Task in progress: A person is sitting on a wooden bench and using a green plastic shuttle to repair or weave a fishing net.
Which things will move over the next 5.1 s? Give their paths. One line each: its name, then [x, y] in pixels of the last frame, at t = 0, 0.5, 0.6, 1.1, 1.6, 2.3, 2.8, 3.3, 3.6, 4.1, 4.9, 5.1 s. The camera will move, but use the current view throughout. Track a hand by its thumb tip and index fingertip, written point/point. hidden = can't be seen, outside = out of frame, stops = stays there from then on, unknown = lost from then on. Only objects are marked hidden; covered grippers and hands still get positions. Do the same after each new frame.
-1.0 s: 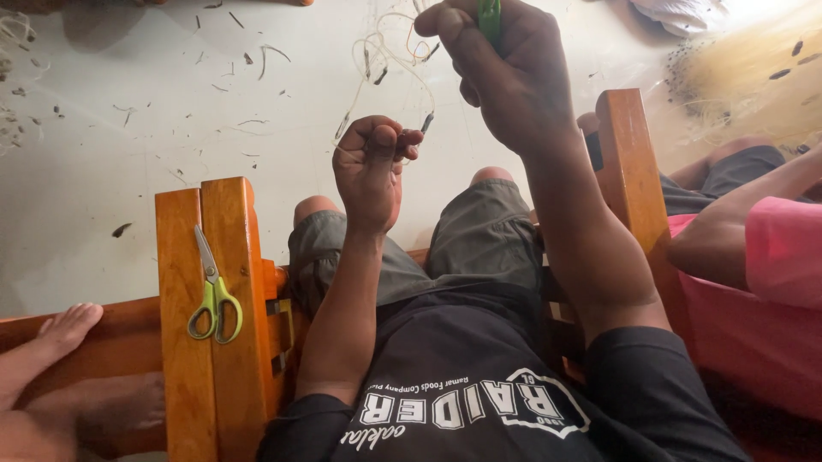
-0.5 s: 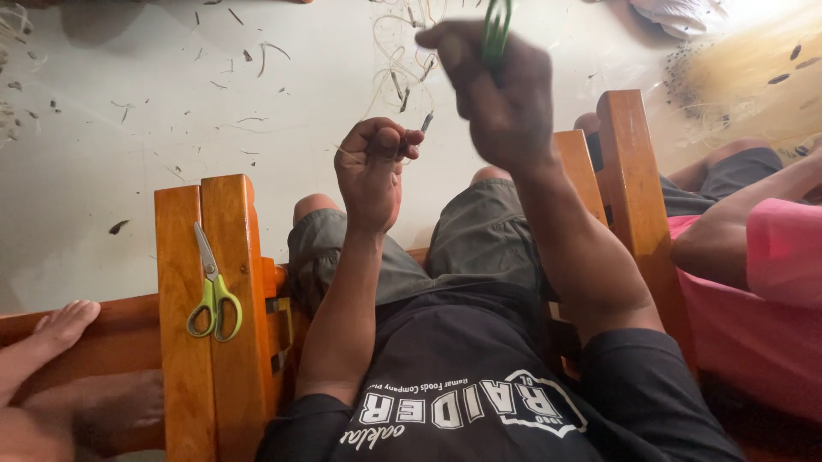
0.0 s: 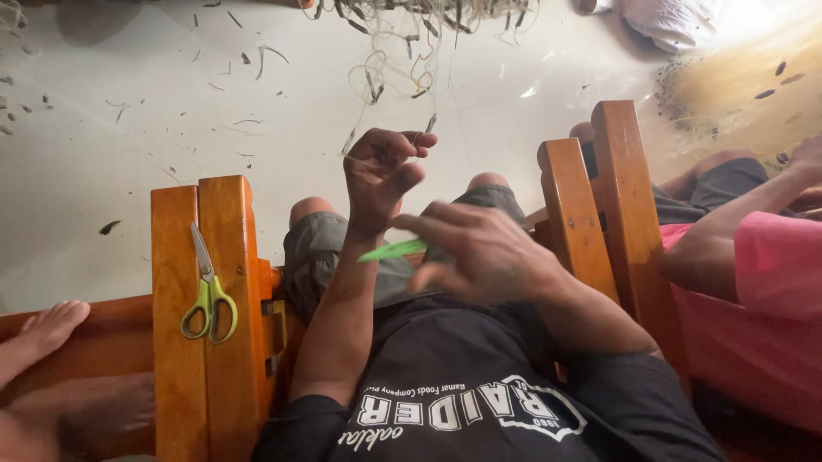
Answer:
green plastic netting shuttle: [408, 248] [456, 141] [455, 140] [422, 145] [547, 105] [571, 124] [517, 143] [579, 158] [585, 159] [577, 161] stops
fishing net with weighted line: [396, 77] [402, 85] [406, 84] [410, 78] [412, 68] [417, 71] [425, 80] [435, 81] [445, 80] [439, 79] stops
left hand: [417, 168]/[410, 153] [379, 152]/[399, 160] [380, 150]/[399, 162] [430, 143]/[430, 155] [408, 122]/[420, 139] [423, 133]/[433, 143] [421, 130]/[438, 139] [422, 125]/[431, 135] [432, 125]/[445, 133] [417, 125]/[431, 128] [411, 126]/[437, 113] [449, 140]/[444, 114]
right hand: [422, 283]/[393, 208] [466, 136]/[467, 132] [463, 134]/[463, 132] [426, 157]/[420, 144] [554, 135]/[537, 109] [538, 116]/[506, 123] [498, 127]/[471, 127] [568, 135]/[548, 134] [576, 138]/[553, 140] stops

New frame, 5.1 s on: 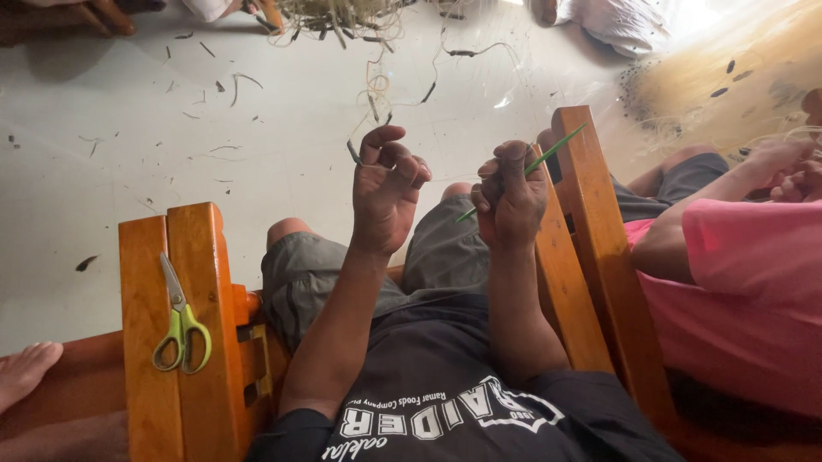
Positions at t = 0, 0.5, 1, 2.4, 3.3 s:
green plastic netting shuttle: [529, 168] [546, 182] [546, 180] [532, 103] [334, 233]
fishing net with weighted line: [383, 98] [424, 89] [440, 104] [370, 79] [359, 91]
left hand: [402, 156]/[398, 132] [413, 133]/[442, 131] [468, 140]/[470, 138] [372, 132]/[381, 125] [381, 156]/[357, 135]
right hand: [521, 149]/[503, 151] [530, 157]/[519, 157] [527, 158]/[518, 161] [540, 118]/[516, 105] [340, 209]/[348, 199]

